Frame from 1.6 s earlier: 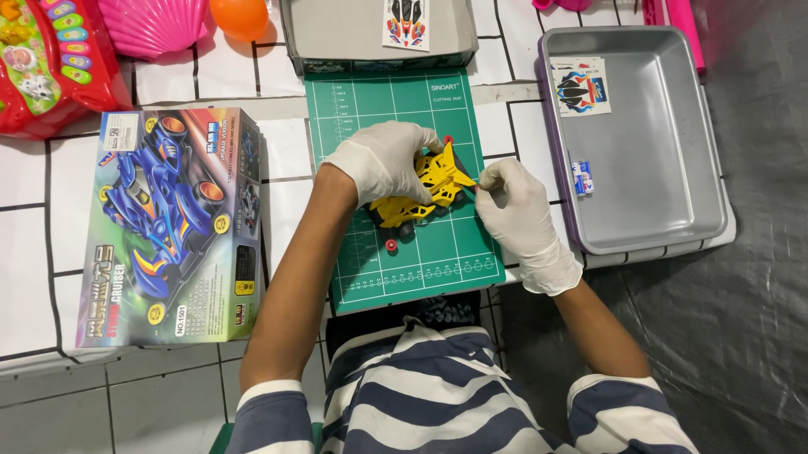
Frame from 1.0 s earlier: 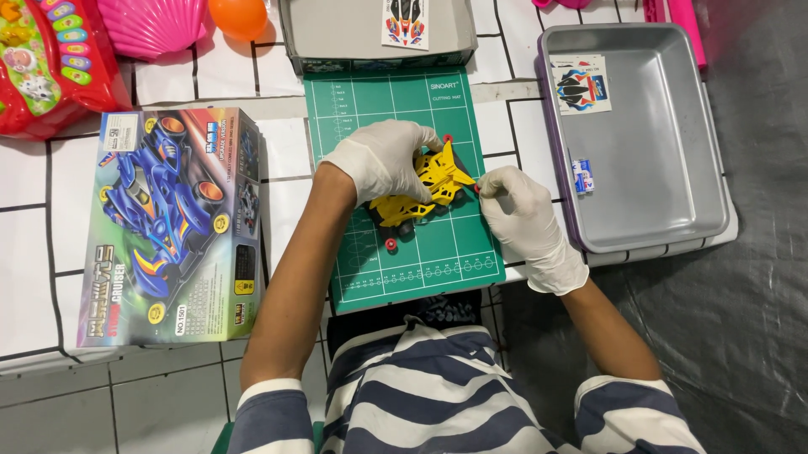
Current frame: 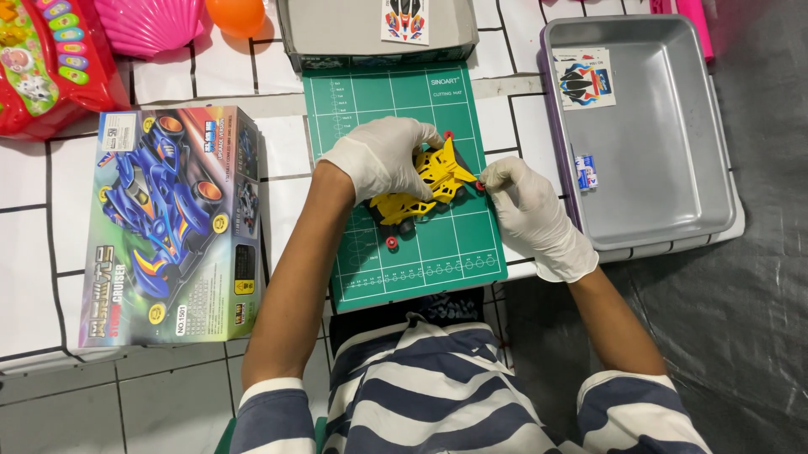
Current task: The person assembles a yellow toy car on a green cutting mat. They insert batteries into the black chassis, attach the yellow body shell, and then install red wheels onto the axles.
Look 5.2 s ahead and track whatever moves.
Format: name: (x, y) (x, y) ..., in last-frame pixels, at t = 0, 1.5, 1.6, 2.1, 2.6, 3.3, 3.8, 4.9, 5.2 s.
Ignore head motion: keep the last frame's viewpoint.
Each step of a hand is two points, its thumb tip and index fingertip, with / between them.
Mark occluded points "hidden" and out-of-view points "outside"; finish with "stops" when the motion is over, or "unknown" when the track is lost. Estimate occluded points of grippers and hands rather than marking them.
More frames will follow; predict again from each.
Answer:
yellow toy car: (420, 188) (419, 187) (419, 187) (419, 187) (420, 187) (438, 180) (417, 183) (411, 185) (410, 185)
left hand: (427, 197)/(439, 151) (427, 198)/(441, 151) (427, 199)/(440, 151) (427, 199)/(440, 151) (427, 197)/(439, 151) (465, 204)/(415, 179) (425, 213)/(421, 172) (442, 210)/(422, 162) (440, 212)/(420, 163)
right hand: (491, 184)/(492, 188) (478, 179)/(492, 196) (479, 178)/(492, 194) (484, 183)/(490, 194) (483, 187)/(487, 190) (646, 71)/(638, 50) (646, 66)/(633, 48) (458, 154)/(456, 145) (456, 157)/(453, 152)

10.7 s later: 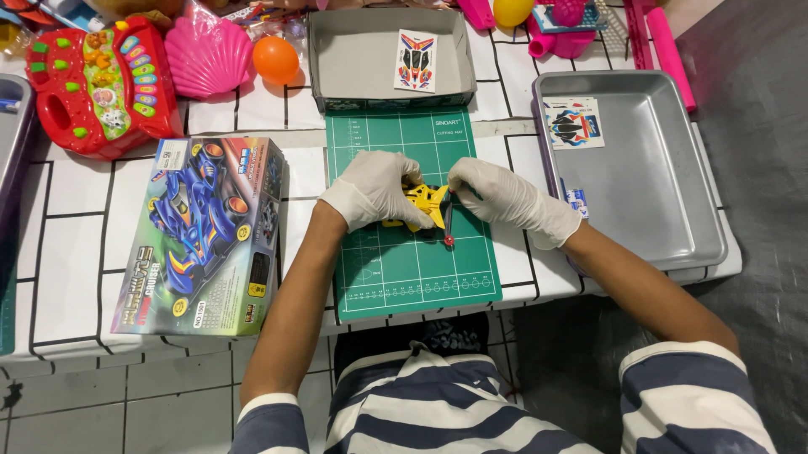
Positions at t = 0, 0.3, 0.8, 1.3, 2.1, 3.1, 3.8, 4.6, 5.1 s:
blue-handled screwdriver: (564, 192) (564, 192) (564, 192) (564, 192) hidden (579, 193) (494, 145) (478, 141) (475, 143)
left hand: (434, 230)/(419, 191) (433, 229)/(418, 190) (433, 228)/(418, 189) (432, 230)/(417, 190) (433, 230)/(420, 189) (436, 219)/(422, 177) (420, 209)/(417, 166) (420, 205)/(416, 159) (421, 205)/(417, 159)
right hand: (461, 187)/(453, 187) (459, 188)/(455, 187) (456, 186)/(450, 184) (458, 185)/(451, 187) (505, 166)/(499, 157) (576, 191)/(576, 170) (489, 142)/(509, 122) (467, 146)/(498, 110) (466, 149)/(492, 113)

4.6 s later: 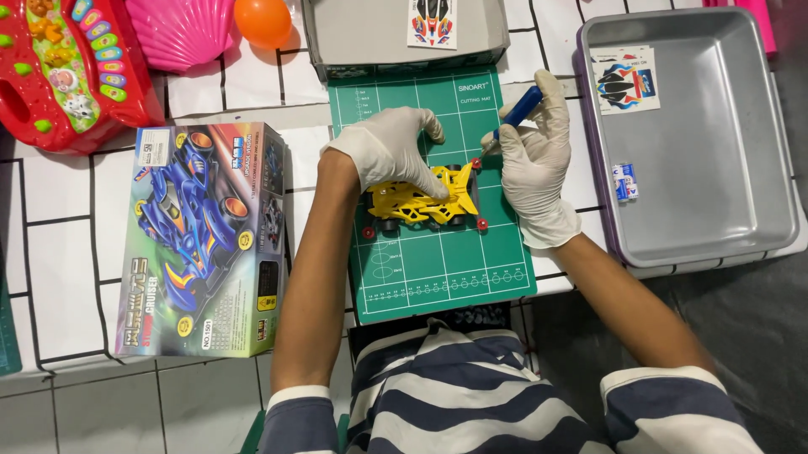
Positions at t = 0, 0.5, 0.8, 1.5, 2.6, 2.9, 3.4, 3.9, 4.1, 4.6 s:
blue-handled screwdriver: (514, 117) (511, 121) (511, 124) (516, 131) (508, 185) (506, 188) (504, 194) (507, 192) (503, 193) (501, 205)
right hand: (500, 124)/(541, 79) (499, 128)/(534, 83) (493, 132)/(536, 84) (501, 132)/(542, 79) (495, 198)/(526, 150) (491, 201)/(518, 154) (491, 204)/(515, 159) (492, 204)/(517, 157) (490, 204)/(514, 158) (470, 215)/(490, 200)

